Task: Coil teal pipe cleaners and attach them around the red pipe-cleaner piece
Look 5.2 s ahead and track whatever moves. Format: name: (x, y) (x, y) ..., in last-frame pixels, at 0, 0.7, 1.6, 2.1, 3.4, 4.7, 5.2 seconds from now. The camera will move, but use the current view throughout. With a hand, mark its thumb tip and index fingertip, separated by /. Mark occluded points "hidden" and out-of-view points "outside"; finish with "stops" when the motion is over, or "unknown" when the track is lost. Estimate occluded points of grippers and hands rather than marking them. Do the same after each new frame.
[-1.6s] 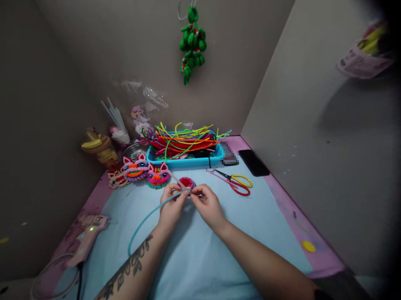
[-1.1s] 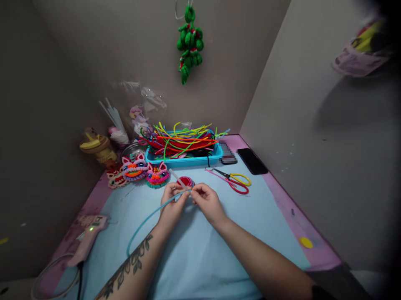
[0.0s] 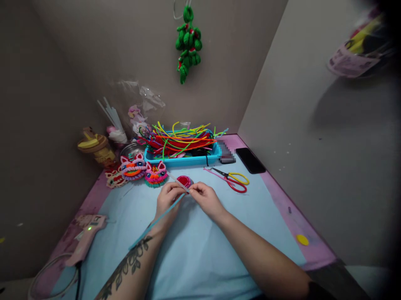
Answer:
teal pipe cleaner: (157, 221) (211, 247) (235, 183) (239, 207) (235, 199) (224, 195) (232, 208)
thin translucent white stick: (184, 187) hidden (183, 188) (184, 186) (192, 178) (192, 180) (194, 186)

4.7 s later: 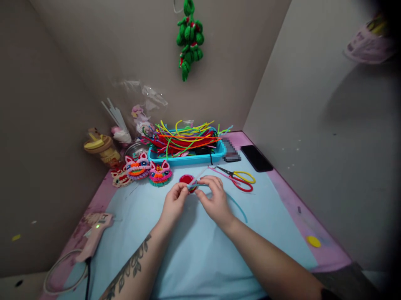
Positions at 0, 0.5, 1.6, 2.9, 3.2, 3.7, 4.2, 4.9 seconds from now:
teal pipe cleaner: (229, 195) (237, 208) (241, 215) (193, 198) (194, 201) (189, 188) (183, 183) (178, 182)
thin translucent white stick: (196, 179) (199, 185) (199, 189) (201, 193) (204, 196) (193, 180) (201, 187) (195, 198)
left hand: (189, 187)/(189, 189) (193, 192)/(191, 191) (190, 195)/(193, 192) (193, 196)/(189, 206) (193, 200)/(190, 211) (188, 190)/(191, 197) (198, 198)/(194, 199) (191, 189)/(189, 194)
right hand: (198, 190)/(198, 187) (195, 190)/(197, 192) (193, 195)/(195, 190) (193, 200)/(194, 193) (194, 202)/(194, 189) (200, 192)/(199, 191) (196, 195)/(198, 197) (197, 192)/(196, 193)

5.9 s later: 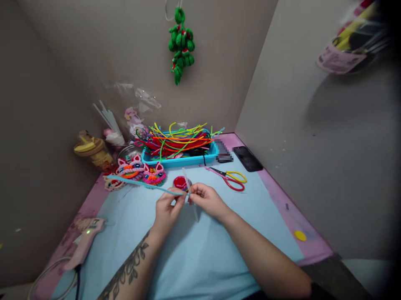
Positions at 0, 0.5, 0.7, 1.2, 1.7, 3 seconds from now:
teal pipe cleaner: (147, 186) (176, 231) (180, 243) (183, 241) (178, 242) (183, 242)
thin translucent white stick: (190, 193) (192, 183) (188, 188) (184, 192) (182, 191) (187, 187)
left hand: (184, 196)/(186, 198) (186, 196)/(189, 194) (189, 198)/(190, 193) (192, 196)/(190, 197) (188, 193)/(187, 193) (191, 195)/(191, 193)
right hand: (189, 196)/(190, 196) (196, 193)/(197, 191) (195, 195)/(194, 193) (196, 195)/(190, 192) (194, 195)/(191, 196) (196, 190)/(192, 191)

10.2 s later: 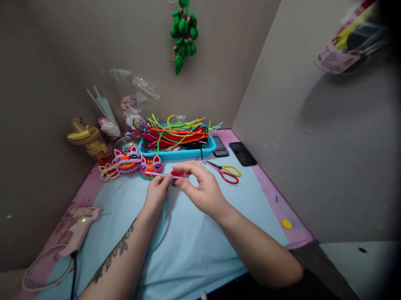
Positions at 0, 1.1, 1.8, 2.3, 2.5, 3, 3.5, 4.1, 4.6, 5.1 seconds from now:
teal pipe cleaner: (164, 221) (173, 213) (166, 219) (164, 221) (165, 220) (165, 219) (180, 182) (171, 209) (173, 209) (179, 182)
thin translucent white stick: (166, 176) (177, 175) (182, 186) (180, 186) (179, 184) (179, 184) (175, 178) (178, 176) (175, 177) (175, 178)
left hand: (173, 174)/(171, 180) (184, 183)/(186, 180) (177, 176)/(173, 187) (176, 177)/(174, 186) (178, 178)/(175, 186) (178, 178)/(177, 185) (180, 180)/(180, 186) (183, 182)/(184, 180) (181, 181)/(181, 183) (178, 178)/(179, 183)
right hand: (179, 182)/(174, 174) (188, 179)/(183, 179) (191, 181)/(187, 175) (196, 181)/(189, 175) (200, 182)/(189, 170) (192, 180)/(188, 179) (182, 184)/(179, 180) (189, 179)/(184, 179) (183, 181)/(183, 187) (182, 184)/(178, 180)

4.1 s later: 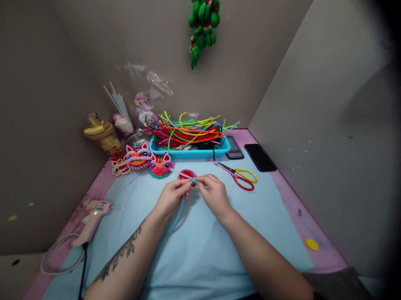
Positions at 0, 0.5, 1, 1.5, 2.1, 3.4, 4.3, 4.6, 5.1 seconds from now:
teal pipe cleaner: (180, 212) (182, 212) (189, 183) (193, 181) (193, 180) (187, 182) (191, 184) (194, 179) (193, 179)
thin translucent white stick: (189, 178) (185, 178) (185, 179) (188, 178) (189, 177) (180, 177) (185, 179) (190, 175) (190, 175)
right hand: (200, 181)/(194, 181) (193, 183)/(192, 189) (192, 186)/(188, 181) (196, 182)/(194, 183) (199, 180)/(197, 182) (192, 181)/(187, 181) (193, 186)/(194, 189) (196, 181)/(198, 185) (198, 181)/(197, 183)

